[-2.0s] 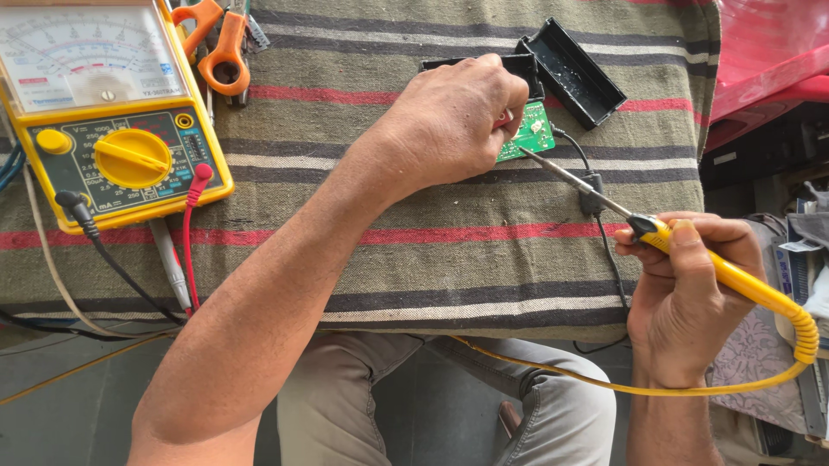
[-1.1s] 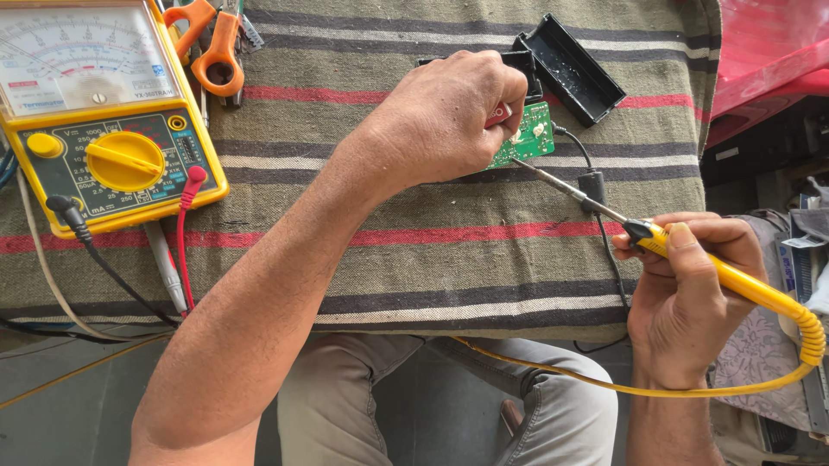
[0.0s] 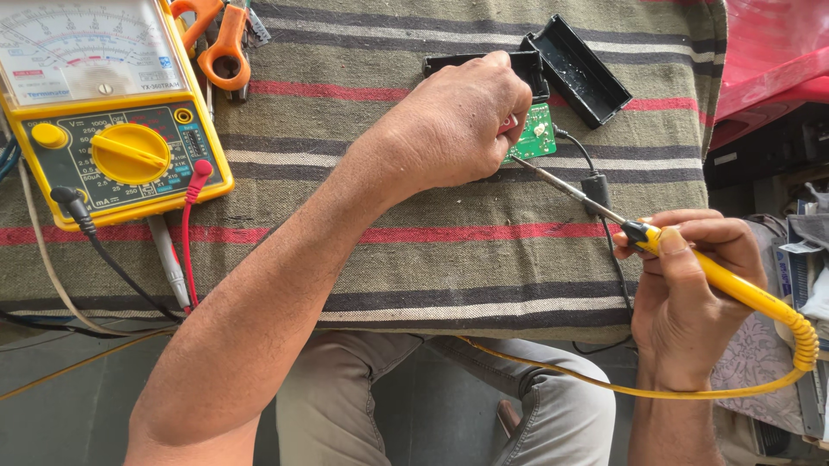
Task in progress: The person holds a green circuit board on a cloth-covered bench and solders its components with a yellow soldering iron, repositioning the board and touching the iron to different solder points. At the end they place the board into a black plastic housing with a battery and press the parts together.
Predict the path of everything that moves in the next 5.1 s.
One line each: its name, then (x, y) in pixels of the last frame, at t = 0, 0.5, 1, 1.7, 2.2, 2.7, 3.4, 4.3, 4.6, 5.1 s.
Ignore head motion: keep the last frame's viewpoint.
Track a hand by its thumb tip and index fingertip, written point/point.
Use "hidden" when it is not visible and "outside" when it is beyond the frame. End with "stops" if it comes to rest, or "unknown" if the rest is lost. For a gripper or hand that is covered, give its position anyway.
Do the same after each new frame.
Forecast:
yellow soldering iron: (681, 254) (687, 259) (685, 256) (684, 257) (681, 262) (658, 291) (639, 299) (644, 300) (632, 309) (698, 404)
small red solder wire dispenser: (508, 126) (508, 123) (511, 126) (515, 130) (518, 130) hidden hidden (521, 117) (515, 112) (490, 100)
left hand: (501, 134)/(503, 136) (501, 135)/(505, 137) (506, 134)/(506, 139) (511, 135)/(512, 136) (510, 135)/(511, 136) (508, 139)/(512, 140) (509, 139)/(516, 139) (516, 129)/(516, 126) (513, 123)/(517, 122) (498, 117)/(501, 112)
right hand: (668, 235)/(676, 246) (688, 240)/(688, 252) (680, 239)/(682, 249) (681, 237)/(684, 246) (676, 238)/(683, 250) (651, 260)/(666, 277) (622, 272)/(644, 291) (631, 274)/(656, 283) (618, 282)/(644, 297) (754, 393)/(763, 405)

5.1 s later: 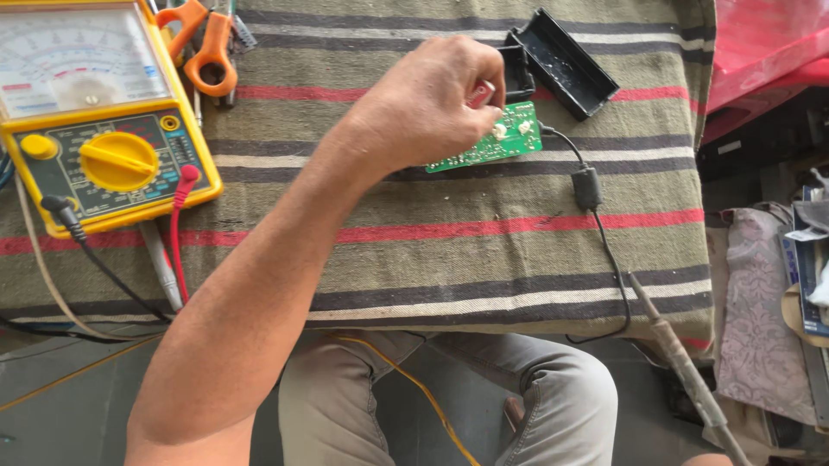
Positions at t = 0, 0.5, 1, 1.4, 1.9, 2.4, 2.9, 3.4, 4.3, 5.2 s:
yellow soldering iron: (700, 395) (613, 419) (606, 418) (681, 286) (684, 256) (682, 250) (683, 245) (682, 251) (675, 262) (674, 262)
small red solder wire dispenser: (479, 96) (467, 93) (462, 91) (463, 94) (476, 96) (490, 109) (500, 116) (506, 119) (508, 124) (508, 127)
left hand: (487, 113)/(491, 108) (482, 112)/(480, 107) (476, 111)/(476, 106) (484, 126)/(475, 112) (483, 125)/(482, 106) (492, 128)/(493, 118) (497, 129)/(503, 114) (499, 135)/(506, 118) stops
right hand: (755, 382)/(765, 395) (753, 397)/(772, 407) (749, 379)/(785, 382) (667, 288)/(699, 272) (685, 235)/(674, 240) (679, 223)/(671, 233) (684, 218)/(674, 232) (676, 225)/(672, 236) (669, 232)/(666, 243) (667, 233)/(665, 246)

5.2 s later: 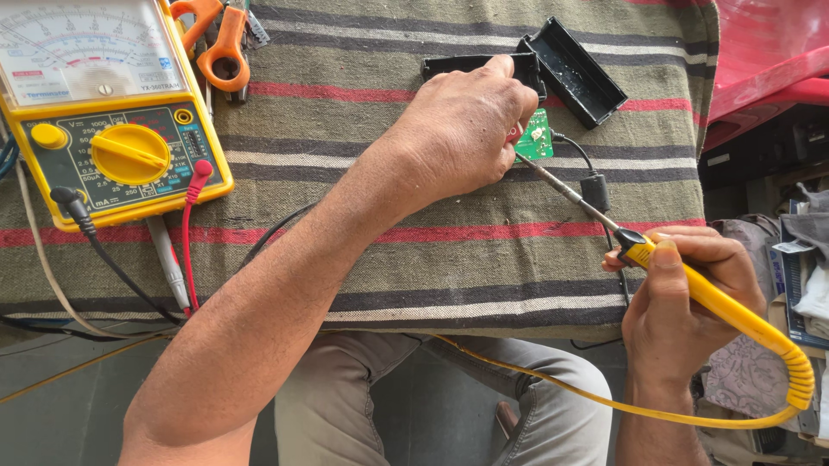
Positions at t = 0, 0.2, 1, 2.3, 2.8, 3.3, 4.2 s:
yellow soldering iron: (675, 271) (669, 275) (666, 277) (660, 288) (660, 282) (685, 243) (680, 241)
small red solder wire dispenser: (514, 133) (515, 134) (516, 135) (520, 139) (518, 120) (513, 111) (510, 108)
left hand: (508, 144)/(511, 126) (509, 144)/(511, 125) (510, 144)/(512, 127) (505, 147)/(512, 135) (512, 125)/(516, 115) (517, 117)/(517, 111) (512, 117)/(515, 112)
right hand: (668, 242)/(666, 255) (663, 249)/(663, 258) (661, 252)/(664, 258) (652, 260)/(659, 266) (644, 257)/(658, 266) (679, 228)/(674, 229) (675, 227)/(673, 229)

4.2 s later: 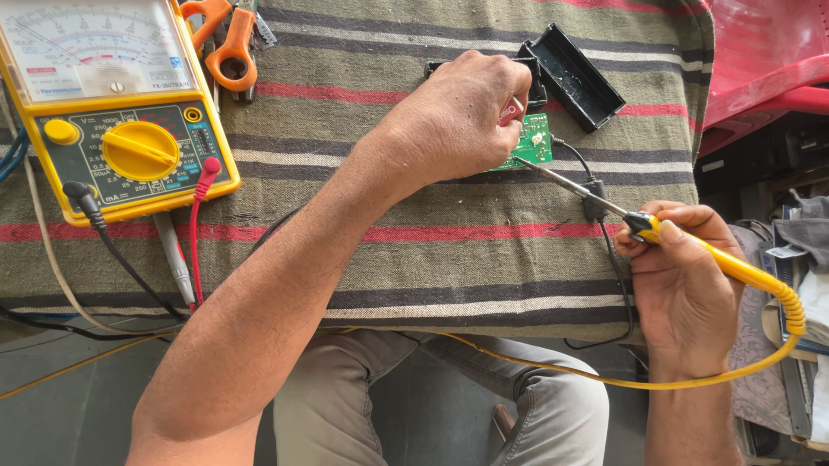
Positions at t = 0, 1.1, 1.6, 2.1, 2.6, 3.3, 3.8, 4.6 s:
yellow soldering iron: (676, 243) (664, 273) (657, 281) (688, 265) (669, 306) (604, 321) (597, 320) (595, 322)
right hand: (671, 229)/(669, 232) (649, 250)/(656, 256) (642, 256)/(654, 265) (690, 263)/(685, 254) (625, 287)/(641, 288) (574, 307)/(571, 312) (570, 312)/(564, 314) (564, 317)/(560, 318)

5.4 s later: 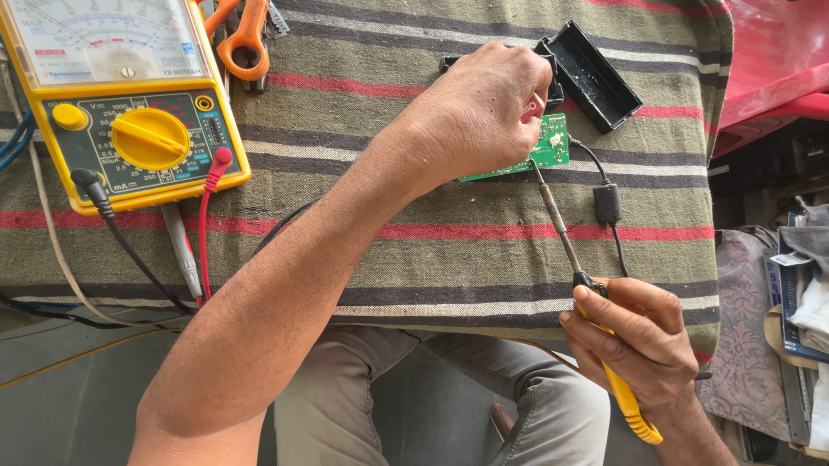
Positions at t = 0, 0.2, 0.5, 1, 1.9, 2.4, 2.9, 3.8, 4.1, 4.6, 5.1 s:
yellow soldering iron: (596, 326) (593, 326) (594, 326) (594, 326) (584, 322) (586, 322) (670, 320) (704, 248) (711, 248) (692, 275) (659, 290)
left hand: (531, 113)/(526, 112) (529, 115)/(527, 113) (530, 114)/(526, 113) (532, 113)/(527, 112) (516, 117)/(519, 113) (516, 117)/(519, 113) (515, 116)/(521, 115) (520, 117)/(523, 115) (513, 121)/(519, 118) (514, 126)/(520, 121) (535, 137)/(543, 115)
right hand: (569, 316)/(562, 319) (566, 314)/(560, 317) (568, 312)/(562, 318) (570, 317)/(560, 318) (569, 329)/(551, 312) (571, 328)/(554, 313) (632, 314)/(646, 306) (726, 240)/(706, 246) (735, 237)/(709, 242) (666, 263)/(692, 273) (623, 292)/(633, 294)

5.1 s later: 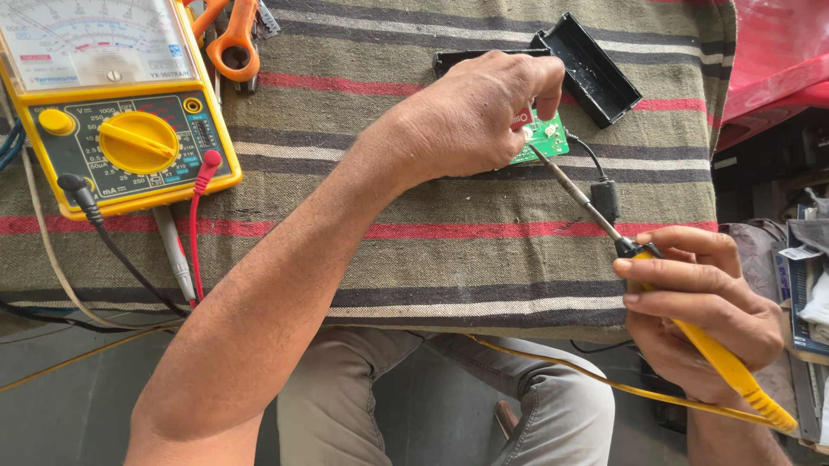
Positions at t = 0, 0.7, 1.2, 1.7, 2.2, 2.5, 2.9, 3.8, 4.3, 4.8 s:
small red solder wire dispenser: (522, 118) (527, 125) (529, 124) (528, 124) (527, 124) (529, 123) (528, 124) (502, 100) (478, 98) (482, 102)
left hand: (533, 132)/(541, 110) (529, 139)/(541, 117) (527, 138)/(537, 119) (526, 137)/(536, 118) (526, 137)/(536, 120) (527, 139)/(540, 120) (527, 139)/(537, 122) (499, 116)/(505, 105) (473, 114)/(478, 109) (472, 117)/(480, 113)
right hand: (624, 290)/(634, 292) (619, 290)/(629, 291) (608, 300)/(617, 296) (616, 297)/(631, 291) (615, 294)/(631, 290) (633, 281)/(643, 287) (625, 288)/(638, 287) (622, 288)/(633, 286) (629, 275)/(637, 279) (629, 275)/(640, 280)

